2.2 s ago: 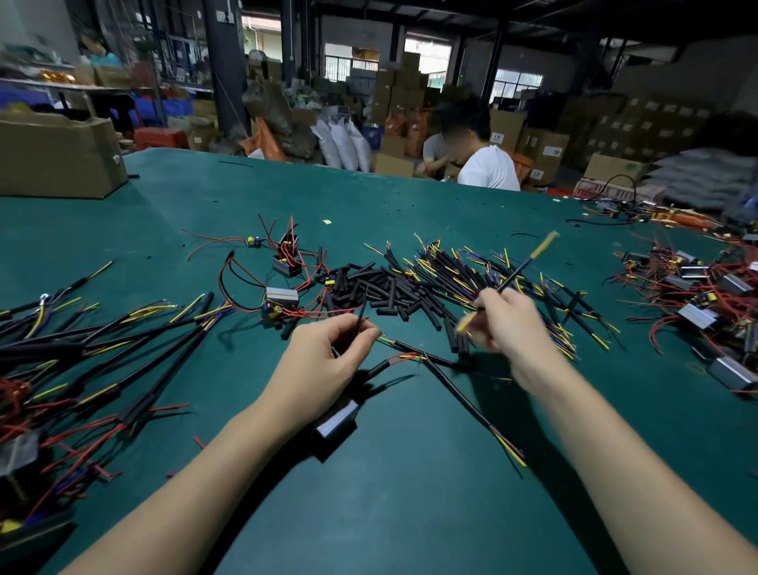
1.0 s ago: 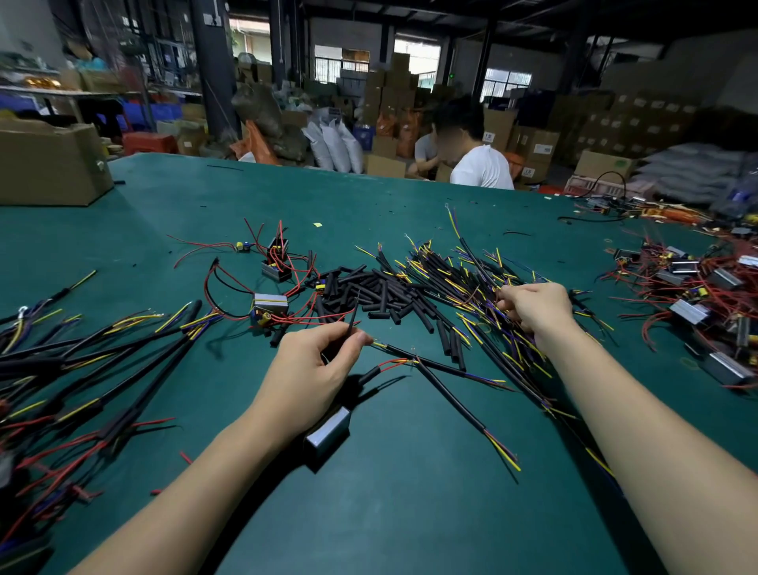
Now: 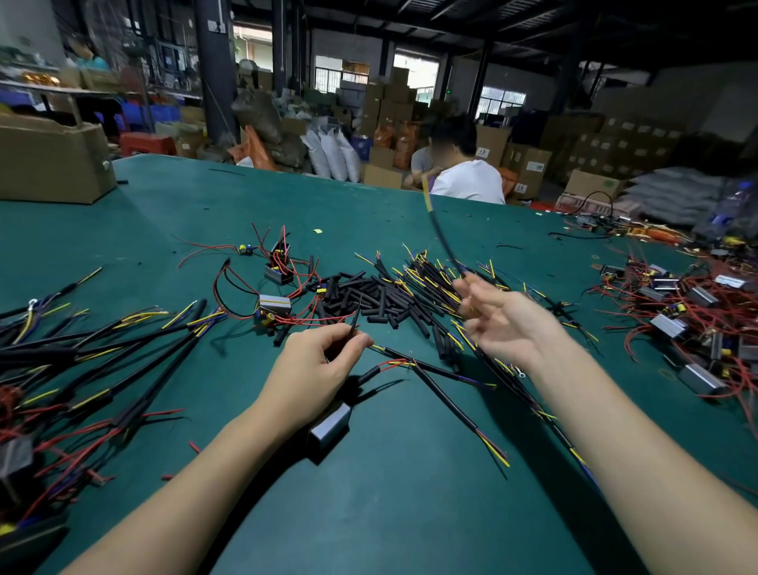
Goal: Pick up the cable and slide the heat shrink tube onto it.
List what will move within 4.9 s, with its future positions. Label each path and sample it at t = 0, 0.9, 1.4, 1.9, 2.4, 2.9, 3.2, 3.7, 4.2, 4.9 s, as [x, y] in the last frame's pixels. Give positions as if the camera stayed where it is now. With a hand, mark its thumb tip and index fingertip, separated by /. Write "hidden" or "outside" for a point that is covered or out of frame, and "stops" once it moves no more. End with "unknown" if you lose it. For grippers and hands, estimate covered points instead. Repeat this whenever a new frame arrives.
black cable with yellow and purple wires: [450, 254] [367, 298] [389, 334] [432, 348] [424, 358] [509, 345] [503, 352] [429, 360] [419, 363] [485, 363]
left hand: [365, 333]/[368, 350] [380, 329]/[378, 341] [371, 339]/[373, 347] [375, 330]/[372, 340] [379, 332]/[374, 346] [381, 347]/[372, 360] [385, 345]/[378, 359] [382, 348]/[381, 354] [373, 359]/[371, 366] [372, 359]/[367, 368]
right hand: [466, 292]/[461, 278] [380, 348]/[374, 330] [396, 330]/[378, 317] [397, 339]/[396, 342] [385, 351]/[388, 350] [399, 344]/[400, 355] [402, 346]/[397, 350] [396, 351]/[395, 355] [394, 354]/[398, 364] [401, 367]/[400, 372]

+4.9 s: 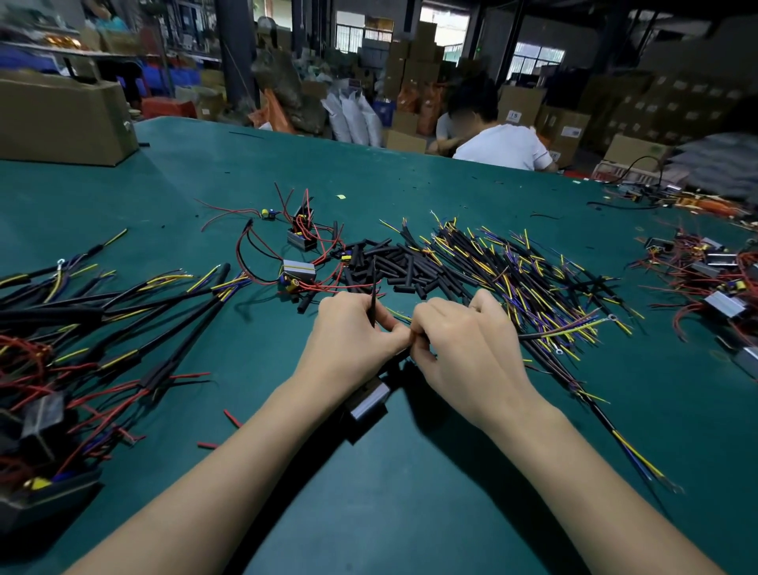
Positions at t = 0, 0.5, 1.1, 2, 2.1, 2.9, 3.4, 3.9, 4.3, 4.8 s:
black cable with yellow and purple wires: [525, 337] [457, 335] [533, 356] [571, 368] [551, 362] [531, 365] [522, 361] [519, 359] [521, 360] [460, 339]
left hand: [401, 328]/[396, 338] [390, 320]/[392, 319] [408, 320]/[405, 330] [380, 327]/[372, 336] [391, 325]/[384, 336] [405, 322]/[406, 333] [396, 326]/[402, 338] [396, 326]/[400, 334] [395, 322]/[399, 332] [404, 291]/[403, 287]
right hand: [432, 338]/[432, 343] [436, 328]/[439, 336] [422, 330]/[424, 334] [482, 312]/[479, 316] [446, 315]/[446, 320] [422, 330]/[424, 337] [412, 334]/[419, 342] [416, 344]/[423, 350] [422, 346]/[426, 351] [439, 324]/[438, 328]

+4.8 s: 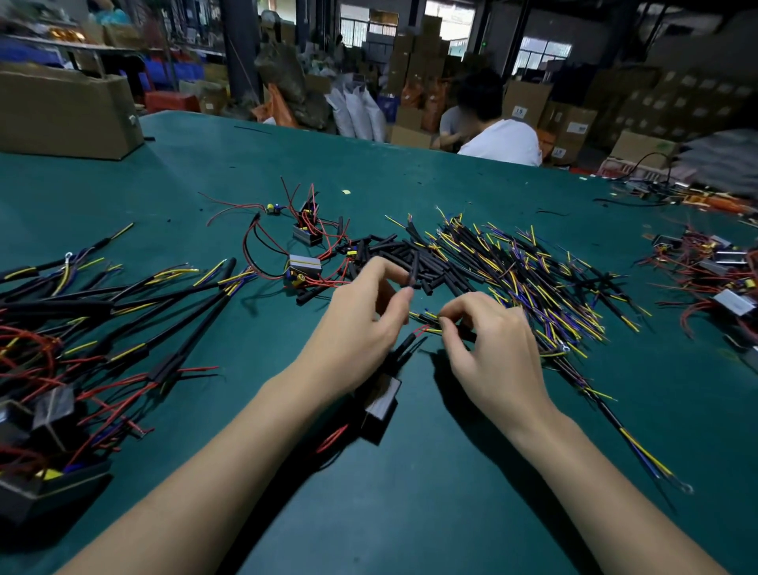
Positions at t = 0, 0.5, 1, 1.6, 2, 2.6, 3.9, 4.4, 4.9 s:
silver module wiring harness: [383, 397] [382, 397] [378, 398] [380, 400] [380, 399] [380, 398] [373, 399] [375, 397] [364, 408]
black cable with yellow and purple wires: [467, 334] [472, 326] [478, 321] [481, 319] [481, 318] [560, 338] [474, 336] [477, 336] [458, 335]
left hand: [411, 286]/[410, 282] [417, 298]/[426, 282] [424, 306]/[434, 301] [426, 294]/[435, 305] [425, 293]/[430, 302] [430, 293]/[419, 325] [418, 326]/[420, 320] [431, 324]/[418, 329] [419, 315]/[413, 330]
right hand: [446, 320]/[445, 324] [443, 309]/[438, 311] [444, 300]/[442, 307] [440, 299]/[438, 307] [442, 300]/[440, 301] [447, 300]/[443, 317] [427, 328]/[429, 338] [434, 333]/[445, 344] [424, 323]/[428, 333]

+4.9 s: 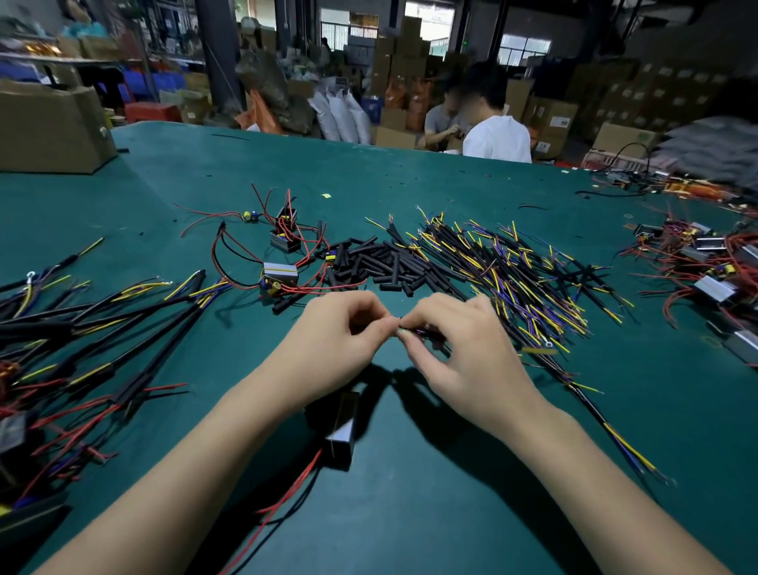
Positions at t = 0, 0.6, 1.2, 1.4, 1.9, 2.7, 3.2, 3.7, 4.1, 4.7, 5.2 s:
black cable with yellow and purple wires: [436, 338] [529, 361] [436, 330] [450, 332] [448, 328] [461, 362] [452, 339] [454, 329] [448, 328] [454, 325] [453, 323]
left hand: [396, 319]/[390, 335] [395, 315]/[386, 341] [398, 308]/[406, 311] [392, 307]/[405, 308] [391, 299]/[400, 307] [388, 331]/[396, 321] [400, 317]/[409, 314] [397, 311]/[414, 307] [400, 301]/[413, 319] [402, 308]/[410, 308] [404, 304]/[396, 312]
right hand: [401, 327]/[406, 337] [415, 334]/[409, 333] [406, 309]/[409, 306] [404, 308]/[399, 309] [399, 317]/[401, 316] [408, 331]/[415, 330] [402, 338]/[407, 336] [402, 322]/[408, 324] [398, 318]/[400, 324] [407, 309]/[412, 318] [405, 308]/[413, 320]

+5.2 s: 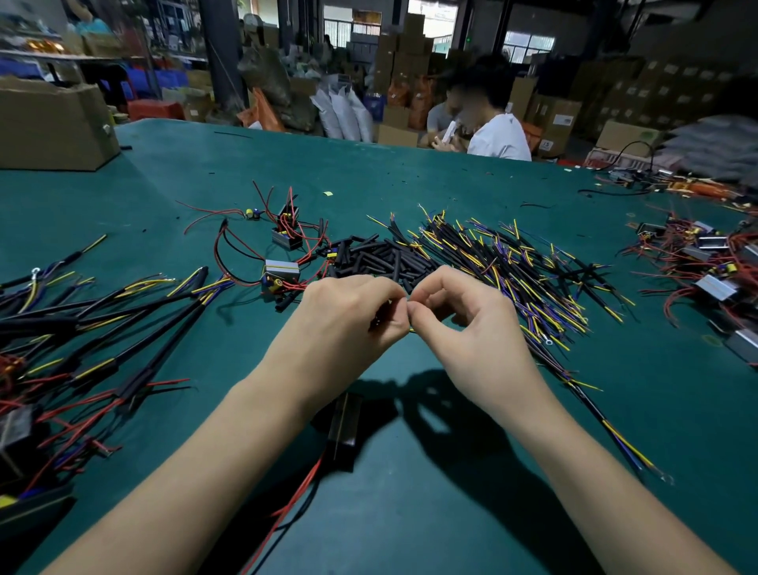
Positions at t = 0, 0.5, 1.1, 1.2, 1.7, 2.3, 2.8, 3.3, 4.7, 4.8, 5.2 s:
silver module wiring harness: [345, 421] [332, 431] [340, 423] [340, 424] [339, 426] [339, 427] [340, 426] [336, 428] [344, 456] stops
black cable with yellow and purple wires: [452, 320] [448, 327] [443, 336] [442, 335] [436, 331] [444, 331] [454, 339] [434, 346] [450, 341] [448, 341] [439, 334]
left hand: [404, 301]/[396, 309] [401, 317]/[376, 349] [412, 325]/[408, 302] [414, 321]/[409, 302] [390, 301]/[397, 310] [390, 299]/[398, 315] [396, 313]/[397, 325] [399, 315]/[392, 323] [394, 324]/[403, 329] [392, 317]/[397, 327] [395, 319]/[410, 333]
right hand: [405, 305]/[412, 316] [419, 305]/[405, 319] [415, 300]/[418, 307] [414, 302]/[417, 309] [406, 302]/[407, 307] [399, 306]/[393, 304] [408, 314]/[405, 316] [400, 315]/[392, 323] [409, 313]/[410, 322] [404, 315]/[402, 320] [407, 300]/[403, 307]

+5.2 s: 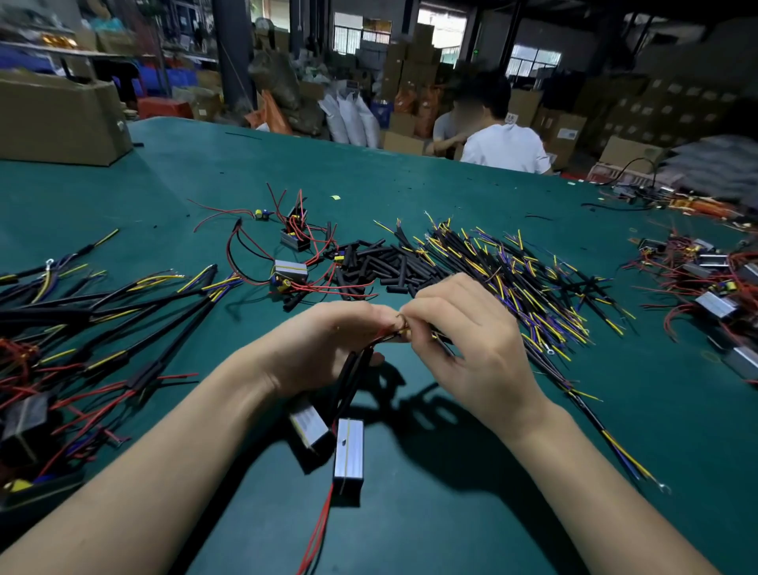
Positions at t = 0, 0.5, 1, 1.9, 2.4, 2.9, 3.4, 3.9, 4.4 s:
silver module wiring harness: [349, 451] [358, 450] [350, 453] [354, 457] [356, 455] [361, 448] [354, 421] [360, 415] [353, 412]
black cable with yellow and purple wires: [445, 339] [459, 343] [449, 345] [462, 337] [464, 336] [466, 335] [488, 323] stops
left hand: [403, 323]/[417, 337] [413, 322]/[404, 326] [404, 324]/[403, 337] [406, 325]/[401, 335] [402, 329]/[401, 335] [391, 360]/[374, 369] [404, 338]/[386, 329] [423, 316]/[426, 314] [412, 316]/[418, 323]
right hand: [415, 305]/[411, 312] [419, 318]/[415, 322] [422, 320]/[420, 328] [410, 323]/[412, 333] [419, 318]/[421, 330] [417, 333]/[420, 323] [437, 317]/[436, 318] [440, 320]/[438, 323] [445, 308]/[438, 308]

